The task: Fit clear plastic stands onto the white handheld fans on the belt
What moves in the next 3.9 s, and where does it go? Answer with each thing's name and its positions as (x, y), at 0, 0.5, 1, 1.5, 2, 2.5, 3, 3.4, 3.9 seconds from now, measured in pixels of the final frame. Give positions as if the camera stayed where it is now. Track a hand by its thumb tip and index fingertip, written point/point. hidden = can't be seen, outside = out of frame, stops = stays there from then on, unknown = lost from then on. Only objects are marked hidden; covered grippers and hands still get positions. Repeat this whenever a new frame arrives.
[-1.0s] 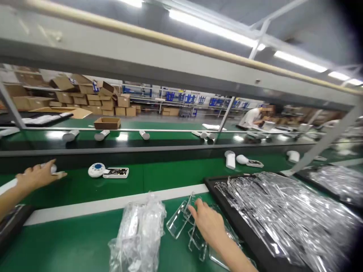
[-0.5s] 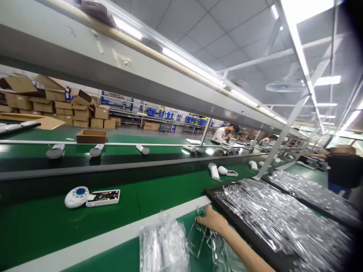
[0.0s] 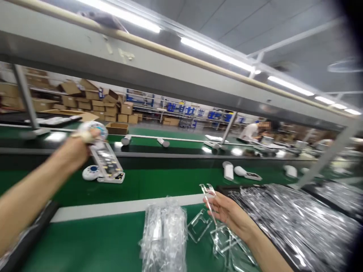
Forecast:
white handheld fan: (113, 174) (151, 177) (144, 168) (140, 169) (110, 170) stops
white handheld fan: (101, 175) (101, 175) (101, 175) (101, 175) (101, 175) (100, 160) (98, 141) (169, 172) (168, 178)
clear plastic stand: (210, 202) (155, 187) (150, 178) (154, 176) (132, 175) (110, 175) (110, 175) (110, 175) hidden
clear plastic stand: hidden hidden hidden hidden hidden hidden (190, 181) (177, 182) (178, 192)
right hand: (208, 195)/(203, 190) (153, 191)/(156, 171) (156, 192)/(155, 171) (171, 164)/(160, 171) unknown

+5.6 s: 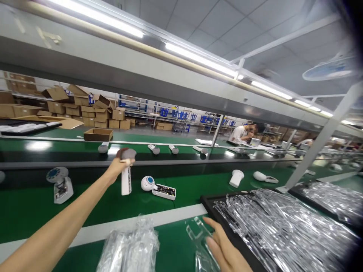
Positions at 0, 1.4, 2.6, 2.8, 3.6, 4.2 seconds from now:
white handheld fan: (126, 171) (107, 229) (23, 187) (23, 187) (23, 187) hidden
white handheld fan: (158, 188) hidden (99, 192) (110, 188) (131, 188) (138, 210)
clear plastic stand: hidden hidden hidden (203, 263) (135, 205) (158, 215)
left hand: (136, 162)/(134, 156) (142, 209)/(138, 188) (103, 176)/(97, 178) (117, 171)/(105, 161) (132, 178)/(122, 165) (162, 217)/(155, 193)

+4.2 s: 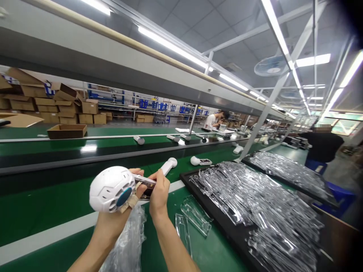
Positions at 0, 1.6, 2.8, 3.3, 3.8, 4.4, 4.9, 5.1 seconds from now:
white handheld fan: (126, 189) (86, 170) hidden hidden hidden hidden hidden hidden
white handheld fan: (168, 166) (143, 158) (132, 184) (133, 170) outside stops
white handheld fan: (201, 162) (201, 162) (201, 162) (201, 162) (201, 162) (157, 167) (129, 175) (124, 172)
clear plastic stand: (144, 187) (83, 176) hidden hidden hidden hidden hidden hidden
clear plastic stand: hidden (169, 205) (150, 187) (148, 185) hidden hidden outside outside
clear plastic stand: hidden hidden (203, 214) (203, 214) (193, 204) (173, 180) (135, 186) (136, 184)
left hand: (147, 187)/(140, 172) (153, 149)/(147, 144) unknown
right hand: (162, 167)/(150, 183) (174, 201)/(166, 188) (167, 173)/(157, 172) (167, 174)/(163, 186) (194, 219)/(193, 221) (168, 186)/(168, 174) (139, 192)/(145, 173) (141, 193)/(142, 171)

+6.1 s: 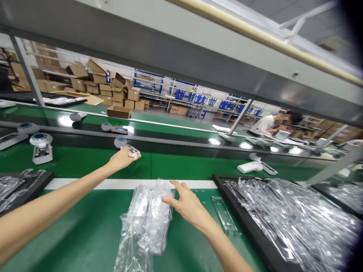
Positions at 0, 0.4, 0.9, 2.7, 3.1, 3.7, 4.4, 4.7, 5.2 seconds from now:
white handheld fan: (130, 159) (104, 161) stops
clear plastic stand: (142, 165) (108, 166) stops
bundle of bagged clear stands: (147, 219) (146, 229) (153, 226) (156, 217) (153, 229) (145, 260) (147, 245) (144, 250) outside
bunch of empty plastic bags: hidden hidden hidden hidden hidden hidden (123, 245) (119, 247) (79, 254)
right hand: (165, 196)/(169, 182) (165, 192)/(162, 191) (176, 194)/(172, 193) outside/(143, 238) outside/(100, 242) (181, 223)/(169, 218) (157, 198)/(157, 199) (163, 193)/(165, 194) (152, 207)/(151, 213)

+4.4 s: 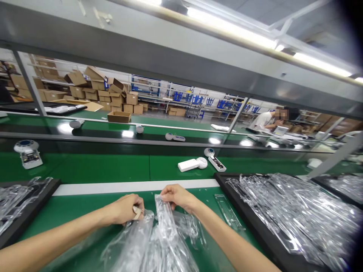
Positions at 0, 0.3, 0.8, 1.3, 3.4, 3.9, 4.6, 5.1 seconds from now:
bundle of bagged clear stands: (154, 243) (153, 247) (155, 262) (145, 268) stops
bunch of empty plastic bags: (132, 246) (128, 247) (95, 251) (115, 245) hidden hidden (104, 268) (118, 260)
left hand: (139, 218)/(140, 216) (139, 216)/(140, 213) (117, 202)/(109, 205) unknown
right hand: (161, 199)/(162, 199) (167, 193)/(169, 194) (158, 205)/(158, 211) (120, 177)/(120, 175) (178, 225)/(178, 232) (166, 197)/(173, 204) (159, 228)/(153, 223) (167, 217)/(160, 223)

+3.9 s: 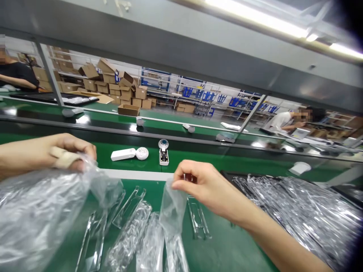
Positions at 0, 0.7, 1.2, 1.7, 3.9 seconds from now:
white handheld fan: (164, 152) (164, 152) (164, 152) (164, 152) (75, 139)
bunch of empty plastic bags: hidden (114, 242) (126, 238) (94, 228) hidden
right hand: (174, 184)/(180, 192) (164, 215)/(158, 211) (172, 206)/(166, 211) (182, 191)/(174, 199) (89, 160)/(75, 156)

